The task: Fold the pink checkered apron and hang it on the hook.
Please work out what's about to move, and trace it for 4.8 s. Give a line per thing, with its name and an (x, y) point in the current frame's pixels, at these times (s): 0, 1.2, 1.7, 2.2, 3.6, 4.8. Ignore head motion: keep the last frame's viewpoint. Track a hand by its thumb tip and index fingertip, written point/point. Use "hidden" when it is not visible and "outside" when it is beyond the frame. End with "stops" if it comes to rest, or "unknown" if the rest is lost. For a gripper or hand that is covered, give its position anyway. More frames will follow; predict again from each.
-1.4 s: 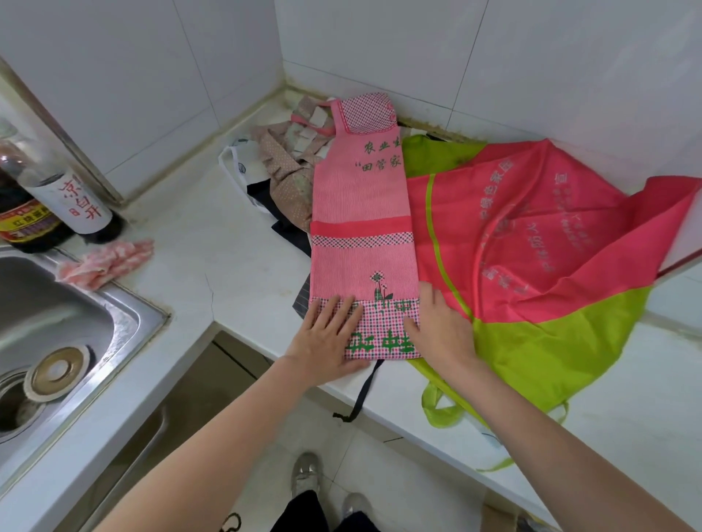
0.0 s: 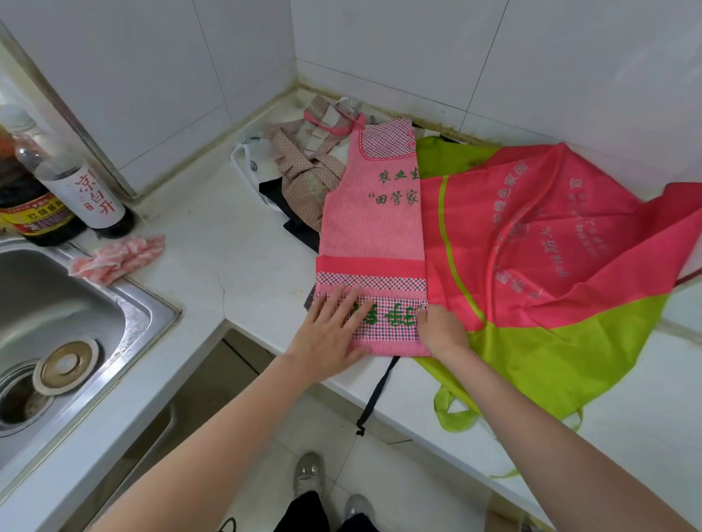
pink checkered apron: (374, 243) (369, 228) (369, 224) (366, 222) (347, 247) (355, 244)
left hand: (374, 339)/(360, 304) (318, 264)/(305, 265) (358, 308)/(349, 288) (321, 257)/(325, 258) (304, 243)/(297, 256) (317, 227)/(299, 210)
right hand: (424, 306)/(427, 317) (414, 269)/(415, 281) (389, 313)/(385, 265) (395, 275)/(396, 283) (391, 259)/(389, 266) (384, 237)/(397, 238)

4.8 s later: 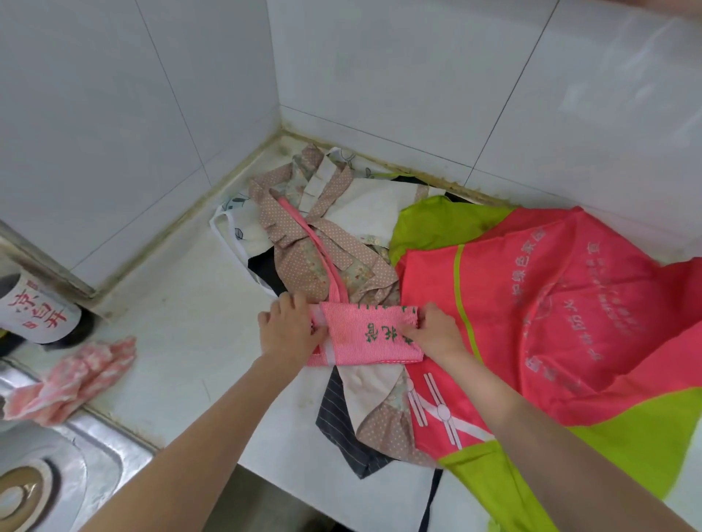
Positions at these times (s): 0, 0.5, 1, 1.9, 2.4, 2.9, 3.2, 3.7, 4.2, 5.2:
pink checkered apron: (367, 333) (361, 339) (398, 346) (528, 192) (501, 116) (534, 46) (677, 14) outside (599, 159) outside
left hand: (322, 317)/(299, 296) (333, 292)/(357, 275) (370, 321)/(370, 310) (452, 85)/(472, 177) (501, 108)/(505, 107) outside/(549, 15) outside outside/(606, 48) (542, 137)/(577, 149) outside
right hand: (399, 324)/(414, 323) (377, 315)/(364, 312) (429, 297)/(398, 304) (555, 203)/(532, 165) (565, 105)/(599, 135) (532, 244)/(503, 253) outside outside outside outside

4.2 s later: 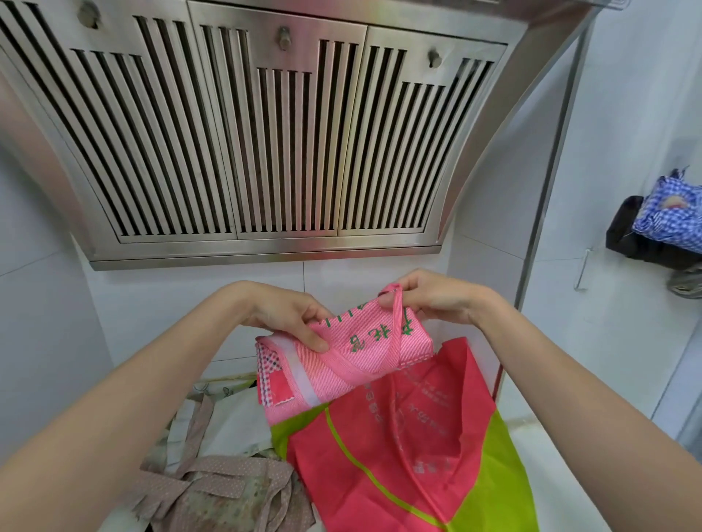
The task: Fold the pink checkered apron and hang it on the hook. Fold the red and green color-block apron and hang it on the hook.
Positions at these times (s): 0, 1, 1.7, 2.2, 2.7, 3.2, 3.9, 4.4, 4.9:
pink checkered apron: (342, 360) (422, 356) (580, 258) outside outside outside outside stops
red and green color-block apron: (411, 450) (411, 450) (411, 450) (411, 450) (411, 450) (411, 450) (411, 450) (411, 450) (413, 436)
left hand: (323, 351)/(338, 351) (433, 311)/(433, 309) (633, 276)/(631, 274) outside outside outside/(691, 156) (670, 159)/(659, 160) (367, 449)/(367, 445) outside/(368, 509)
right hand: (376, 306)/(371, 312) (436, 288)/(443, 318) (647, 210)/(629, 236) outside outside outside (698, 133)/(672, 134) (406, 429)/(403, 434) (398, 531)/(390, 528)

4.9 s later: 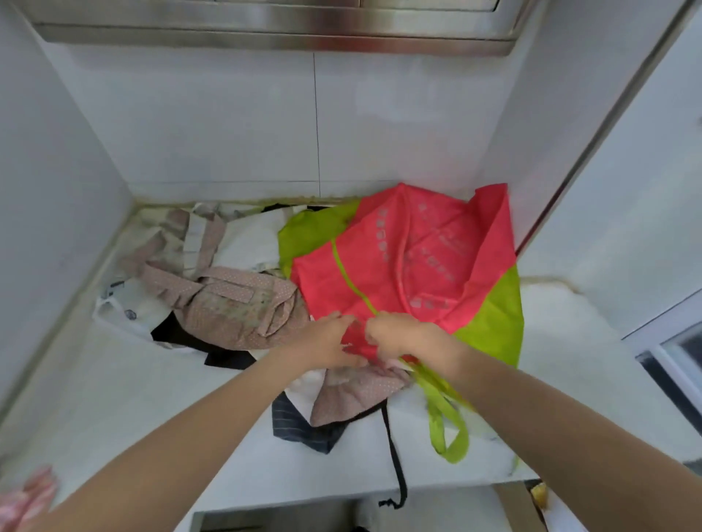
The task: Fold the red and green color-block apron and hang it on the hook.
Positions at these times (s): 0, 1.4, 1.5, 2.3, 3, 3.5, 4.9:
red and green color-block apron: (411, 274) (358, 117) (388, 120) (391, 223) (323, 334) (328, 350) (318, 318)
left hand: (363, 361)/(357, 329) outside outside (222, 21)/(211, 28) (274, 358)/(287, 323) (230, 432)/(266, 387) (215, 356)/(212, 377)
right hand: (381, 349)/(375, 345) (522, 5)/outside outside outside (329, 278)/(326, 262) (310, 386)/(310, 376) (366, 306)/(356, 297)

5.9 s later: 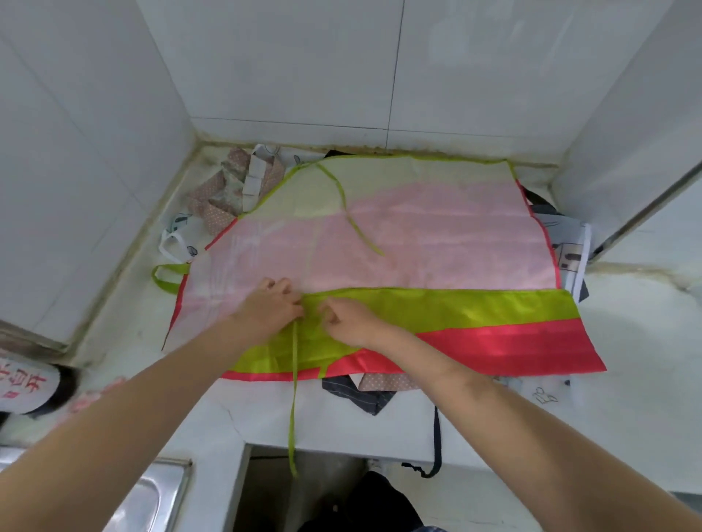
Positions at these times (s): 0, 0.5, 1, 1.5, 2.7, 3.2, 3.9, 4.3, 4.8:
red and green color-block apron: (384, 280) (380, 278) (373, 279) (363, 257) (390, 290) (397, 302) (397, 292) (389, 302) (397, 298)
left hand: (291, 310)/(307, 306) (302, 284)/(299, 296) (319, 235)/(324, 225) (327, 193)/(332, 177) (343, 259)/(346, 254) (365, 214)/(377, 211) (334, 242)/(335, 246) (334, 269)/(323, 272) (341, 282)/(332, 276)
right hand: (329, 322)/(321, 313) (406, 241)/(409, 242) (392, 225)/(400, 232) (386, 145)/(387, 143) (489, 249)/(493, 243) (464, 221)/(453, 215) (379, 236)/(352, 235) (403, 249)/(398, 252) (416, 287)/(441, 286)

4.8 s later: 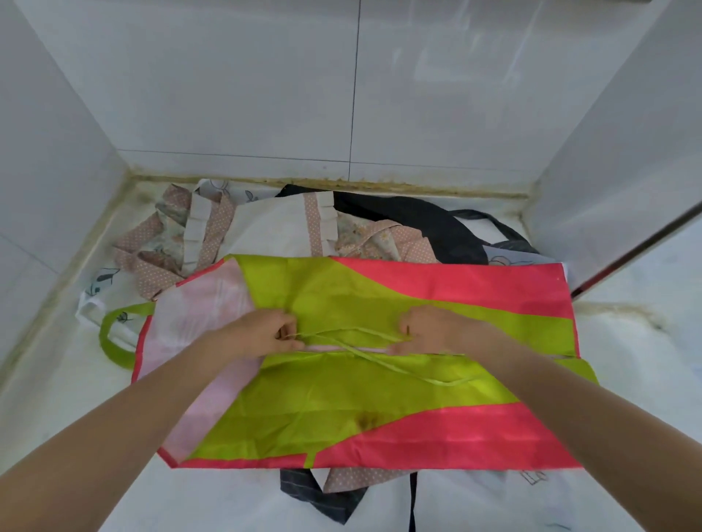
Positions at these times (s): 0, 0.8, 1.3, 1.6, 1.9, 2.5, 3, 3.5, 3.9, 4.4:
red and green color-block apron: (367, 362) (372, 360) (381, 321) (368, 362) (364, 359) (366, 350) (363, 345) (362, 345) (371, 345) (372, 348)
left hand: (303, 347)/(291, 339) (307, 272)/(320, 246) (303, 222)/(294, 214) (292, 368)/(290, 367) (293, 389)/(296, 384) (293, 372)/(307, 361) (267, 403)/(292, 371) (300, 400)/(347, 365) (322, 395)/(344, 359) (241, 388)/(221, 315)
right hand: (387, 352)/(415, 347) (440, 283)/(430, 262) (487, 241)/(472, 238) (498, 340)/(494, 351) (478, 387)/(464, 374) (471, 386)/(458, 365) (491, 408)/(478, 375) (462, 381)/(452, 354) (362, 385)/(334, 315) (355, 367)/(327, 310)

